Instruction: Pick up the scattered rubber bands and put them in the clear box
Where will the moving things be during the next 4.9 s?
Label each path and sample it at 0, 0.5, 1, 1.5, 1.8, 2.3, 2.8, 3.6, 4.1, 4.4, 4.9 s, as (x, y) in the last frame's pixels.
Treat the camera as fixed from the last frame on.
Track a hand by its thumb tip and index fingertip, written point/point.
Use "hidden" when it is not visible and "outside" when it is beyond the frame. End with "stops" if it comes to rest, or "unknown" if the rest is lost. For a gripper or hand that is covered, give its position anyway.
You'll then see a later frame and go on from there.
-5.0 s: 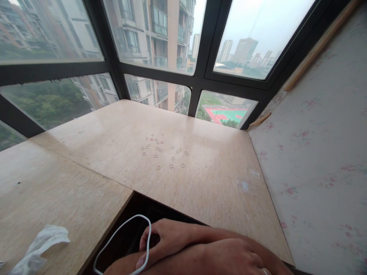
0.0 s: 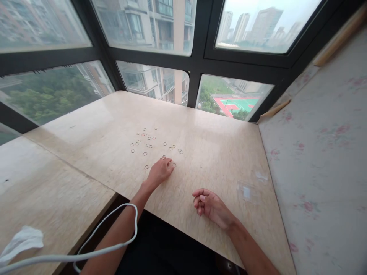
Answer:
thin rubber band: (174, 164) (187, 166) (201, 168) (245, 183) (248, 184) hidden hidden hidden hidden hidden hidden
thin rubber band: (164, 157) (164, 157) (164, 157) (164, 157) (164, 157) (164, 157) (164, 157) (165, 157) (182, 158) (195, 158) (250, 185)
left hand: (173, 166)/(172, 163) (176, 170)/(175, 172) (199, 168)/(197, 170) (242, 181)/(240, 182) (245, 179)/(244, 182) (208, 172)/(209, 173) (198, 168)/(202, 173) (202, 172)/(201, 176) (202, 173)/(203, 175) (203, 173)/(205, 176) (205, 174)/(208, 174)
right hand: (200, 197)/(195, 197) (200, 195)/(195, 193) (196, 203)/(190, 200) (199, 213)/(195, 216) (202, 209)/(197, 216) (209, 200)/(202, 201) (191, 166)/(189, 167) (165, 157)/(166, 157) (175, 158)/(175, 159) (196, 159)/(197, 161) (252, 184)/(251, 187)

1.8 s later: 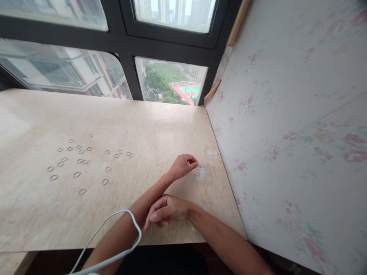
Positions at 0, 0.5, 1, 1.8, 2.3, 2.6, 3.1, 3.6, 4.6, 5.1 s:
thin rubber band: (108, 169) (108, 169) (108, 169) (109, 170) (129, 165) (142, 161) (201, 168) (199, 167) hidden hidden
left hand: (196, 164)/(197, 166) (161, 170)/(164, 171) (149, 171)/(155, 174) (156, 172)/(156, 177) (156, 173)/(159, 174) (157, 172)/(161, 174) stops
right hand: (151, 220)/(147, 230) (159, 205)/(153, 208) (130, 175)/(130, 176) (107, 171)/(109, 170) (120, 168)/(120, 169) (141, 163)/(145, 163) (202, 167)/(202, 169) (201, 165)/(200, 168) stops

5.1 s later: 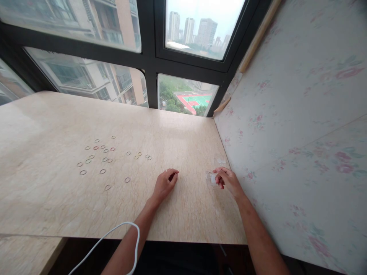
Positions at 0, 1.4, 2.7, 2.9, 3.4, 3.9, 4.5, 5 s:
thin rubber band: (110, 160) (110, 160) (110, 160) (110, 160) (110, 160) (110, 160) (109, 163) (128, 161)
left hand: (176, 174)/(179, 174) (176, 175)/(179, 175) (176, 175)/(179, 175) (176, 175)/(179, 175) (175, 176)/(179, 176) (139, 169)/(143, 169) (106, 166)/(110, 165) (109, 165)/(110, 166)
right hand: (216, 168)/(214, 173) (218, 174)/(212, 173) (217, 172)/(215, 174) (219, 178)/(219, 181) (201, 198)/(203, 202) (198, 200)/(203, 209) (197, 201)/(199, 211) (194, 202)/(192, 204)

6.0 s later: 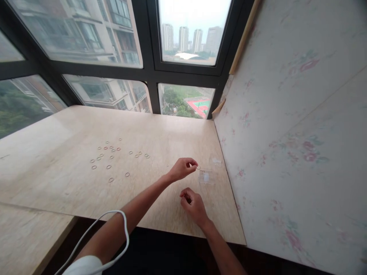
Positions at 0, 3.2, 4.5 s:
thin rubber band: (92, 160) (114, 169) (204, 171)
right hand: (183, 199)/(181, 199) (111, 168)/(113, 169) (205, 170)/(205, 172)

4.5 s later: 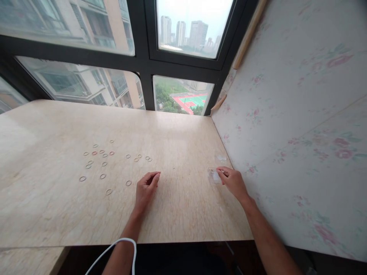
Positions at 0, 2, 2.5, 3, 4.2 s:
thin rubber band: (102, 151) (100, 154) (105, 149) hidden (213, 171)
left hand: (159, 175)/(160, 174) (99, 154)/(99, 156) (103, 150)/(104, 152) (127, 147)/(124, 151) (210, 168)/(211, 169)

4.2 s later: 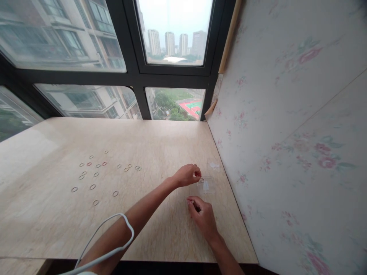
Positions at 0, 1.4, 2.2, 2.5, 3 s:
left hand: (198, 178)/(200, 179) (198, 172)/(199, 171) (162, 184)/(165, 183) (166, 188)/(167, 188) (166, 189)/(166, 189)
right hand: (189, 201)/(186, 202) (189, 202)/(186, 204) (180, 207)/(181, 205) (102, 244)/(98, 240) outside

